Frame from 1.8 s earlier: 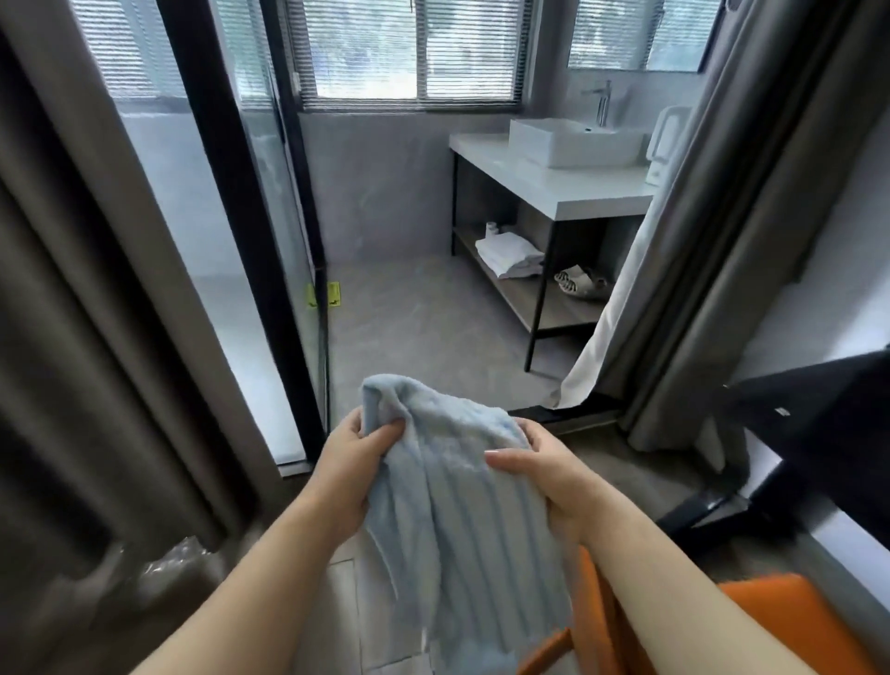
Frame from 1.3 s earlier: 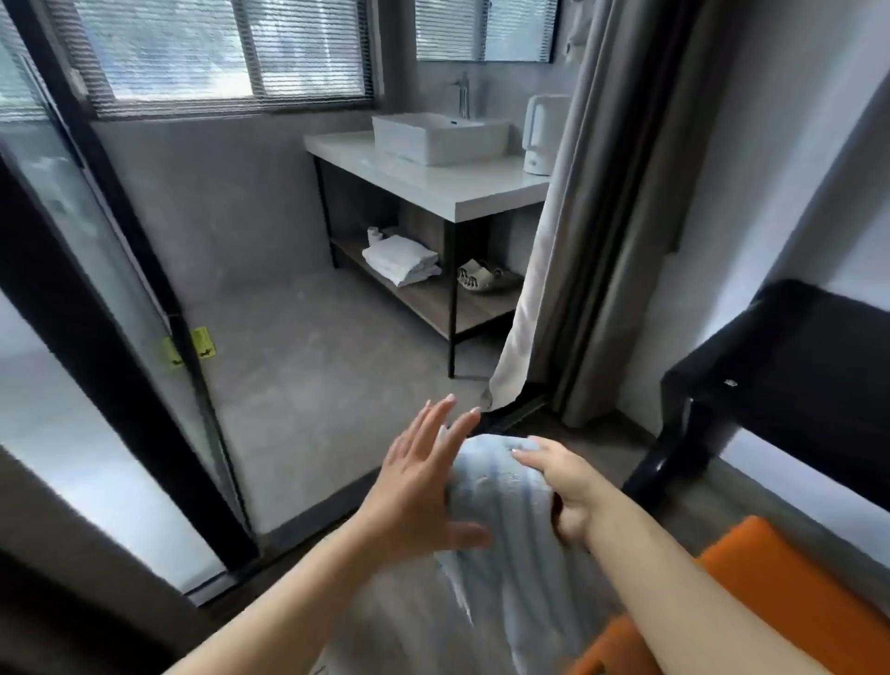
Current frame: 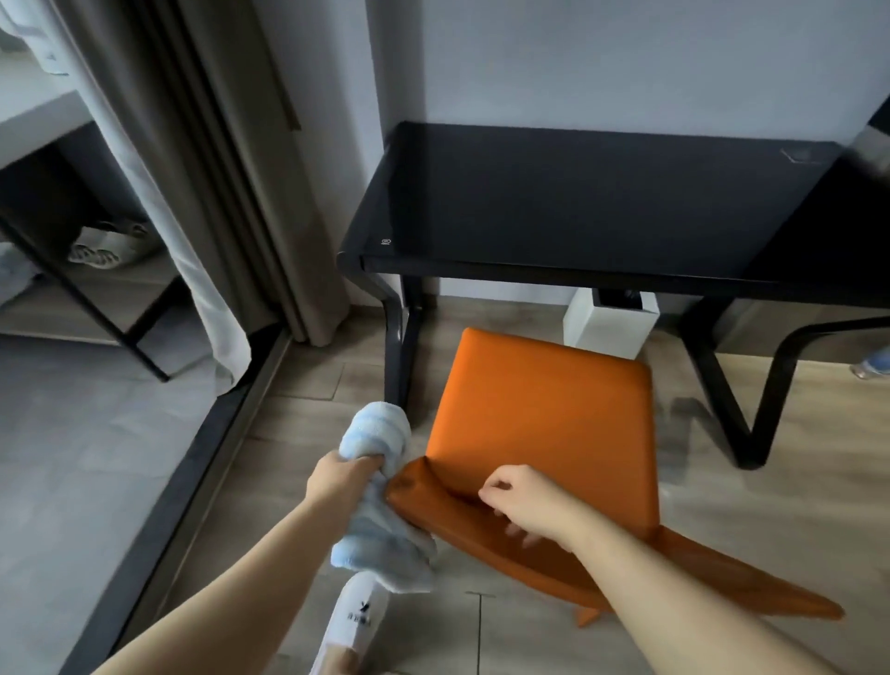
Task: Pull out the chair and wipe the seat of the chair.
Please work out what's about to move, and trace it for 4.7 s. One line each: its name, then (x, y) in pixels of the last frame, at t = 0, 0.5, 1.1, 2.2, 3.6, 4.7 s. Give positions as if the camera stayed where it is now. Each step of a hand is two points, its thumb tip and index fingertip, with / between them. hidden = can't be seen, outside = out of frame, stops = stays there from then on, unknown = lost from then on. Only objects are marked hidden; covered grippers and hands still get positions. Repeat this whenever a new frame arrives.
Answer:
light blue striped towel: (378, 498) (383, 413) (444, 358) (430, 456) (374, 509) (449, 586)
left hand: (379, 458)/(374, 466) (384, 386)/(379, 393) (453, 345)/(439, 351) (440, 468)/(440, 459) (406, 467)/(417, 463) (401, 476)/(426, 499)
right hand: (477, 485)/(475, 494) (449, 439)/(448, 446) (465, 419)/(498, 403) (467, 434)/(489, 419) (469, 460)/(453, 450) (404, 579)/(463, 568)

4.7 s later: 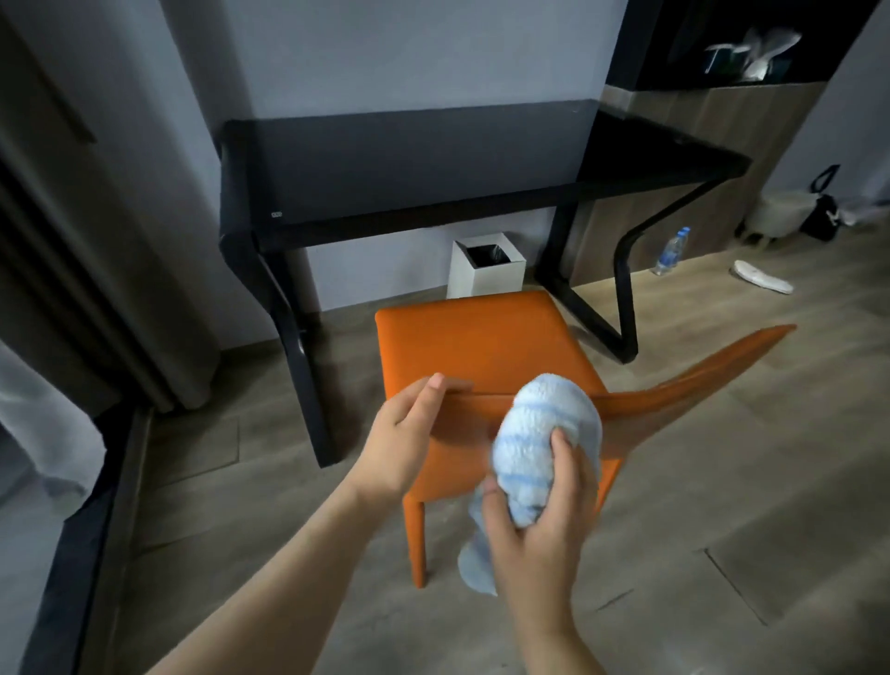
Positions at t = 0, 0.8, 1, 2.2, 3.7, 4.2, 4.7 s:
light blue striped towel: (540, 452) (536, 476) (599, 463) (678, 419) (543, 500) (490, 493) (505, 472)
left hand: (442, 372)/(476, 385) (448, 378)/(470, 408) (447, 371)/(475, 386) (441, 386)/(462, 404) (404, 377)/(467, 377) (428, 391)/(471, 411) (435, 403)/(448, 387)
right hand: (487, 481)/(546, 425) (459, 427)/(470, 401) (543, 427)/(573, 402) (749, 345)/(743, 337) (453, 481)/(433, 471) (454, 482)/(422, 469) (451, 479)/(426, 460)

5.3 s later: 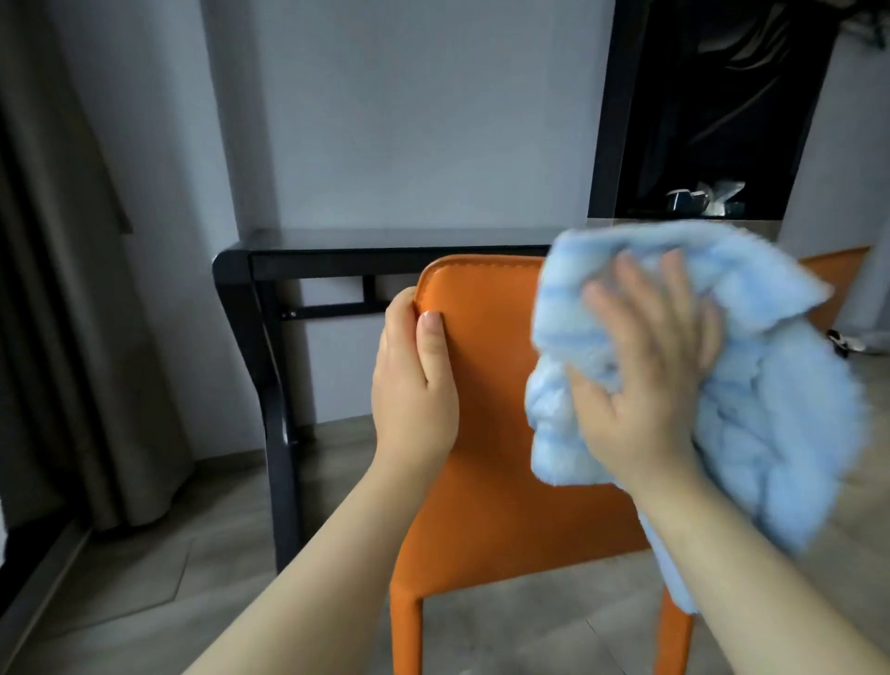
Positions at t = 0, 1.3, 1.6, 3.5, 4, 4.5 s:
light blue striped towel: (709, 383) (623, 398) (744, 398) hidden hidden (591, 439)
left hand: (423, 313)/(437, 291) (422, 320)/(422, 288) (420, 323)/(425, 292) (412, 326)/(416, 305) unknown
right hand: (587, 346)/(578, 283) (583, 357)/(643, 300) (732, 306)/(749, 252) unknown

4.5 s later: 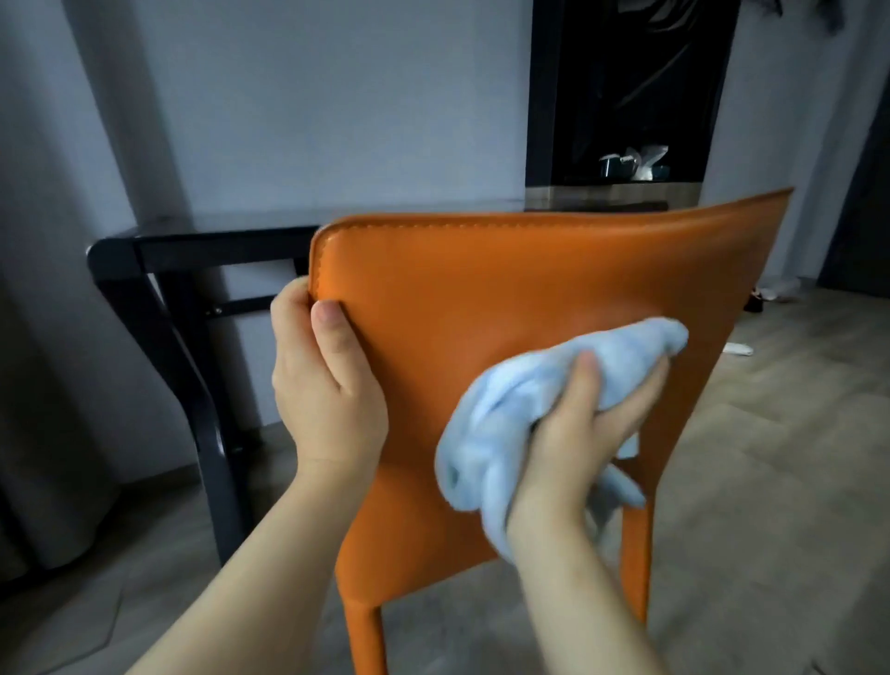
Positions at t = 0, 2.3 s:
light blue striped towel: (535, 418) (631, 317)
left hand: (316, 309)/(331, 290) (319, 299)/(341, 308)
right hand: (537, 294)/(631, 266) (596, 246)/(674, 165)

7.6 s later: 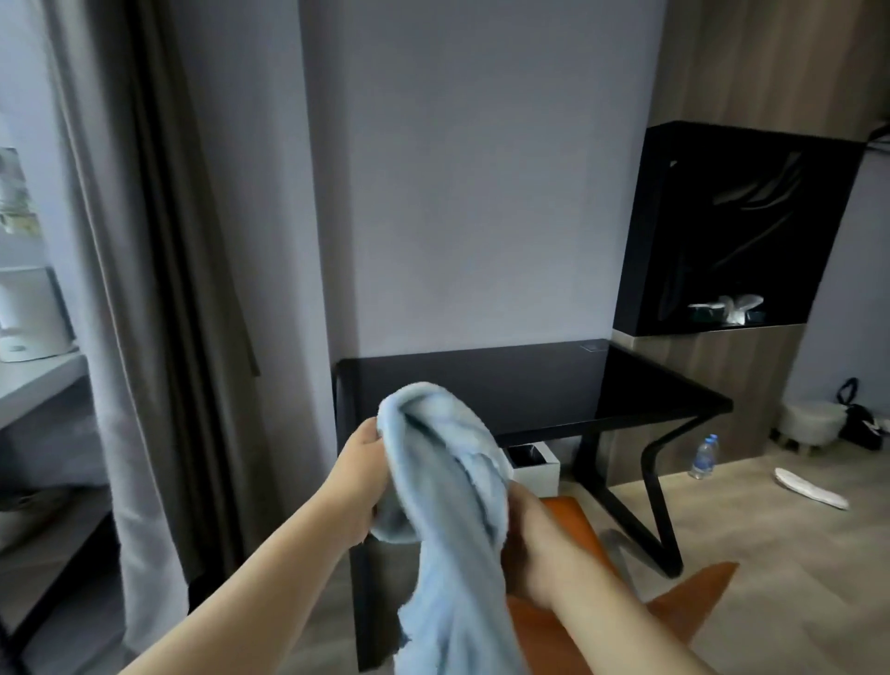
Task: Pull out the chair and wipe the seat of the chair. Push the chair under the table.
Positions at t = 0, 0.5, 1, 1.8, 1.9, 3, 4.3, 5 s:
light blue striped towel: (448, 522) (476, 667) outside outside outside (561, 549) (500, 509) (474, 486)
orange chair: (584, 592) (584, 592) (584, 592) (587, 545) (586, 544) (575, 454) (532, 429) (515, 414)
left hand: (422, 430)/(428, 432) (468, 542)/(485, 568) (534, 574)/(535, 623) (542, 597)/(545, 622) (540, 592)/(541, 618) (523, 500)/(517, 515) (473, 469)/(470, 481) (451, 449)/(447, 460)
right hand: (487, 483)/(471, 502) (543, 574)/(524, 593) (646, 574)/(647, 619) (660, 564)/(666, 587) (654, 567)/(666, 582) (613, 476)/(615, 476) (549, 457)/(553, 462) (524, 441)/(529, 446)

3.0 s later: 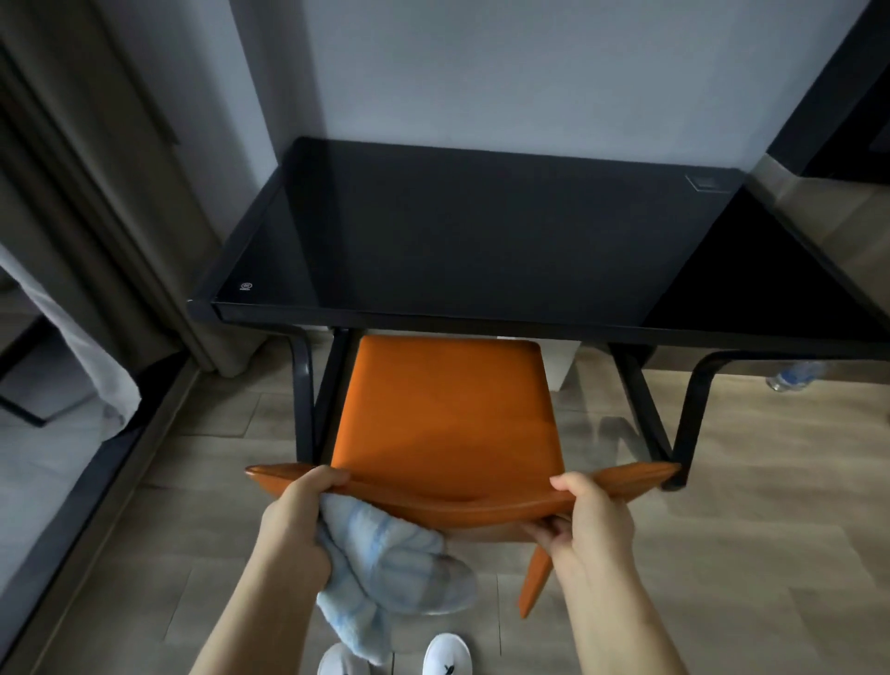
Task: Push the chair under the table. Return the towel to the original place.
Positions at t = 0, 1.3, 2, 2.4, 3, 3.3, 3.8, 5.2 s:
light blue striped towel: (382, 568) (368, 439) (365, 385) (363, 391) (391, 374) (463, 301) (586, 285) (747, 242)
orange chair: (452, 445) (426, 350) (420, 308) (419, 307) (462, 328) (462, 328) (462, 328) hidden
left hand: (356, 470)/(353, 479) (350, 369)/(346, 383) (349, 322)/(345, 334) (348, 308)/(346, 334) (440, 244)/(418, 263) (431, 237)/(444, 198) (456, 185)/(459, 270) (733, 160)/(742, 149)
right hand: (543, 476)/(562, 462) (487, 378)/(504, 379) (473, 335)/(488, 339) (481, 319)/(495, 342) (424, 308)/(419, 286) (537, 176)/(522, 169) (713, 97)/(693, 87) (875, 226)/outside

